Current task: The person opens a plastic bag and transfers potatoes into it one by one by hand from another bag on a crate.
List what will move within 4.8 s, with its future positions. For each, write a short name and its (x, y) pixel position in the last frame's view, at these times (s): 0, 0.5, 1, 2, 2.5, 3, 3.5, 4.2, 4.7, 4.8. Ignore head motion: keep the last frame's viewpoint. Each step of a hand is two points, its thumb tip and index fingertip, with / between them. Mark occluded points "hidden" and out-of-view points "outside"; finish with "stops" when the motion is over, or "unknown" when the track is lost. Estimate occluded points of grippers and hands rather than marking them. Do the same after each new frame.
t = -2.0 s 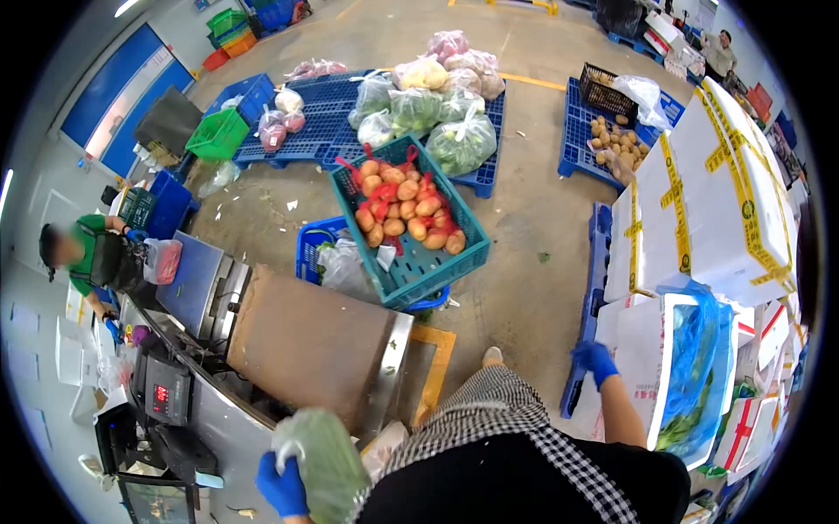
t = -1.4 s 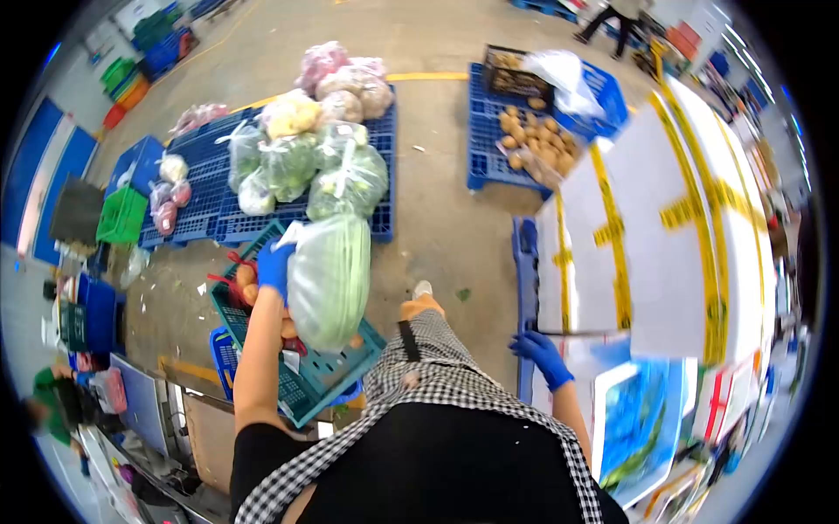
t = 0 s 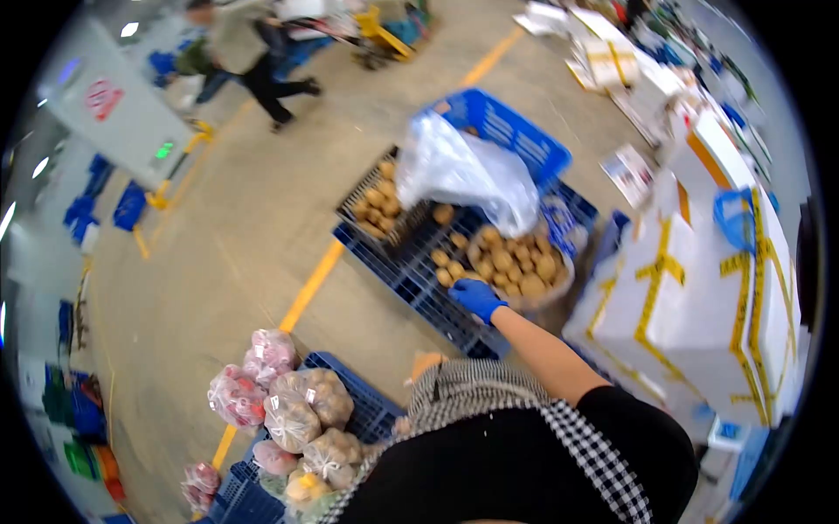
large clear plastic bag: (465, 170) (465, 170) (462, 171) (468, 341) (435, 378) (415, 380) (418, 385) (438, 376) (423, 405) (423, 411)
left hand: (378, 405)/(374, 405) (384, 312)/(388, 312) (493, 339)/(492, 338) (419, 364)/(417, 363) (435, 411)/(424, 406) (402, 458)/(388, 460) (413, 457)/(350, 490) (369, 432)/(344, 416) (326, 419)/(315, 401) (322, 408)/(313, 387)
right hand: (454, 296)/(459, 295) (555, 294)/(570, 291) (513, 203)/(510, 204) (587, 327)/(571, 337) (499, 389)/(491, 348) (413, 330)/(406, 325) (370, 398)/(373, 393) (421, 420)/(418, 416) (502, 406)/(484, 390) (497, 418)/(480, 403)

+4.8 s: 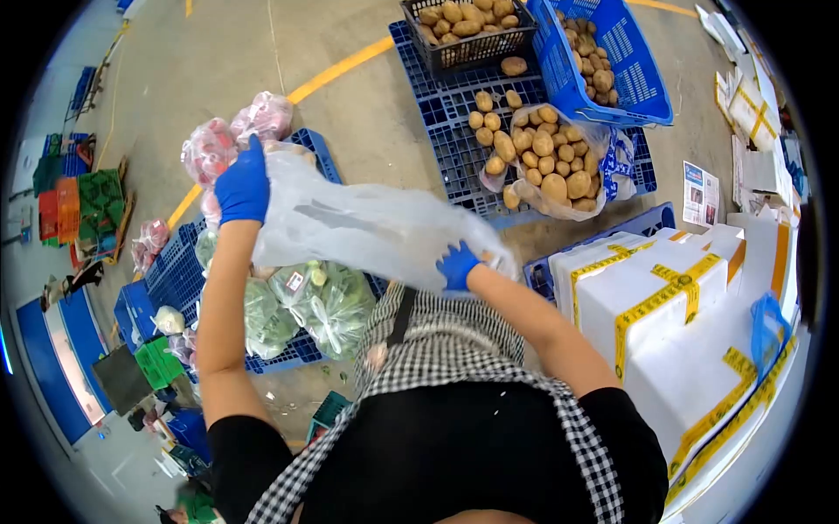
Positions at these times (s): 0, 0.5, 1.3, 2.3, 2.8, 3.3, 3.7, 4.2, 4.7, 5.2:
large clear plastic bag: (367, 229) (388, 167) (431, 166) (446, 170) (444, 165) (440, 170) (447, 167) (443, 167) stops
large oblong potato: (505, 145) (505, 145) (505, 145) (502, 142) (510, 155) (460, 168) (444, 163) hidden hidden hidden
left hand: (249, 164)/(252, 136) (383, 82)/(391, 69) (424, 184)/(449, 174) (432, 181)/(439, 179) (438, 179)/(443, 177) (439, 180)/(446, 180) (437, 178)/(444, 178) (432, 176)/(439, 178) (433, 180)/(439, 182) (434, 182)/(438, 185)
right hand: (436, 286)/(430, 258) (423, 233)/(424, 221) (446, 188)/(447, 186) (495, 149)/(501, 138) (510, 142)/(502, 135) (464, 157)/(452, 157) (452, 162)/(447, 159) (479, 154)/(480, 149) (479, 139)/(485, 130) (493, 118)/(495, 111)

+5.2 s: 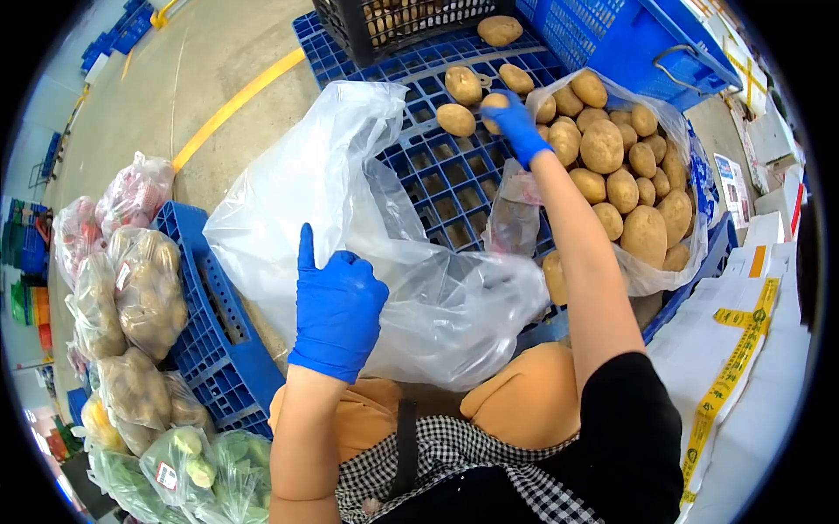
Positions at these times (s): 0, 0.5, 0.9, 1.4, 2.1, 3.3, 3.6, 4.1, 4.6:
large clear plastic bag: (361, 236) (357, 222) (354, 207) (336, 224) (355, 242) (439, 250) (444, 251) (431, 255) (404, 232)
oval potato: (463, 85) (463, 85) (459, 77) (391, 179) hidden hidden hidden hidden hidden
oval potato: (556, 278) (556, 278) (556, 278) (556, 278) (556, 278) (556, 278) (543, 277) (535, 242) (517, 183)
left hand: (357, 298)/(371, 304) (362, 289)/(380, 295) (366, 279)/(381, 283) (349, 285)/(360, 288) (309, 308)/(325, 306) (362, 317)/(359, 302) (361, 311)/(359, 298) (347, 317)/(358, 314) (346, 319)/(360, 324)
right hand: (489, 106)/(487, 95) (438, 121)/(443, 112) (428, 98)/(433, 76) (403, 146)/(384, 161) (356, 162)/(357, 156) (545, 305)/(568, 285) (524, 293)/(550, 263) (556, 222)/(531, 215) (532, 213)/(511, 125)

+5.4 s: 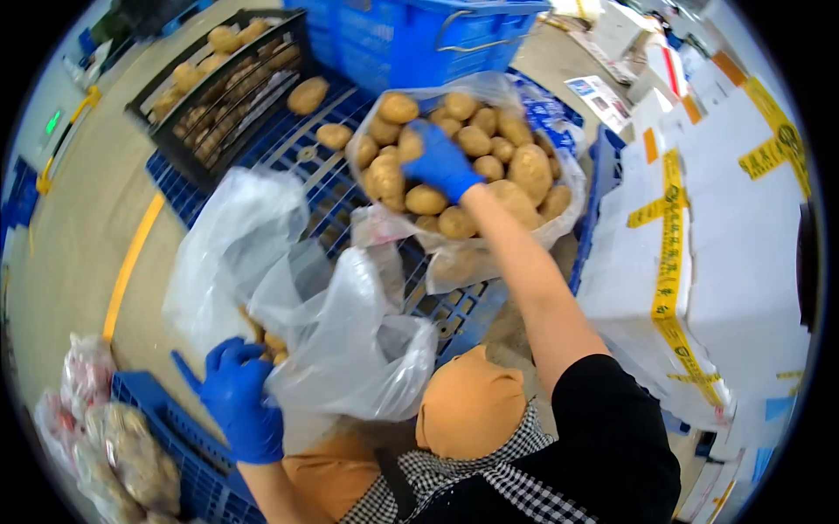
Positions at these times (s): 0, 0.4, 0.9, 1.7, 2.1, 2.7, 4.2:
large clear plastic bag: (295, 301) (274, 316) (294, 318) (287, 317) (287, 331) (276, 338) (303, 325)
large round potato: (414, 144) (331, 231) (308, 280) (308, 280) (308, 280) (299, 283) hidden
large oval potato: (514, 204) (514, 204) (498, 203) (306, 332) hidden hidden hidden
smooth oval potato: (425, 199) (425, 199) (425, 199) (425, 199) (425, 199) (425, 199) (391, 204)
left hand: (257, 376)/(269, 372) (259, 380)/(274, 374) (269, 390)/(283, 385) (275, 390)/(287, 389) (259, 391)/(272, 386) (264, 396)/(276, 394) (261, 405)/(273, 398)
right hand: (408, 156)/(413, 127) (350, 196)/(326, 208) (480, 224)/(510, 171) (330, 312)/(311, 300) (450, 186)/(467, 171) (305, 288)/(297, 263) (375, 226)/(382, 194)

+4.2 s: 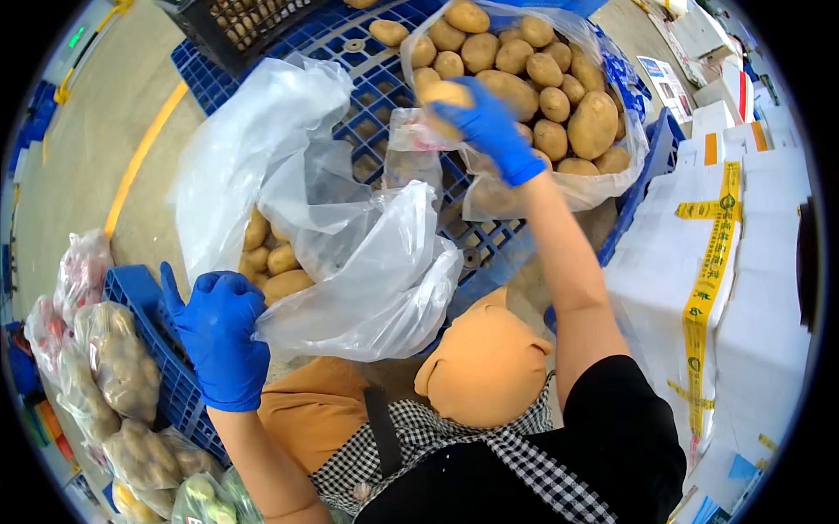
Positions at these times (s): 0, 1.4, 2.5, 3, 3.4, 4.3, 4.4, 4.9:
large clear plastic bag: (312, 223) (300, 211) (311, 214) (328, 216) (316, 211) (322, 210) (323, 212) (294, 210)
long blemished potato: (509, 94) (509, 94) (509, 94) (499, 86) (483, 94) (459, 105) stops
oval potato: hidden hidden hidden hidden hidden (499, 94) (496, 91) (459, 62)
left hand: (242, 318)/(257, 310) (248, 312)/(267, 306) (240, 312)/(252, 310) (239, 311)/(251, 306) (245, 306)/(260, 301) (252, 303)/(269, 298) stops
right hand: (423, 124)/(436, 93) (498, 95)/(464, 84) (448, 110)/(449, 88) (475, 92)/(492, 87) (489, 67)/(495, 69) (487, 95)/(508, 100) (486, 88)/(501, 92) (432, 81)/(480, 17)

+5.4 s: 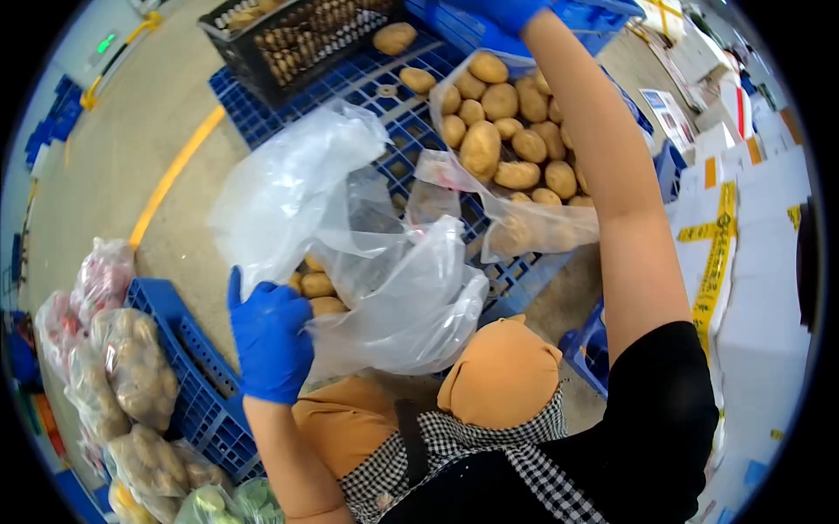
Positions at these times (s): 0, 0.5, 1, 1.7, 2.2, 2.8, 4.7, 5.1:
large clear plastic bag: (352, 238) (354, 242) (346, 249) (319, 242) (352, 249) (363, 239) (359, 234) (363, 226)
long blemished potato: (480, 149) (477, 148) (467, 156) (427, 190) hidden hidden hidden hidden
small oval potato: (507, 128) (507, 128) (507, 128) (507, 128) (507, 128) (507, 128) (500, 129) (383, 210)

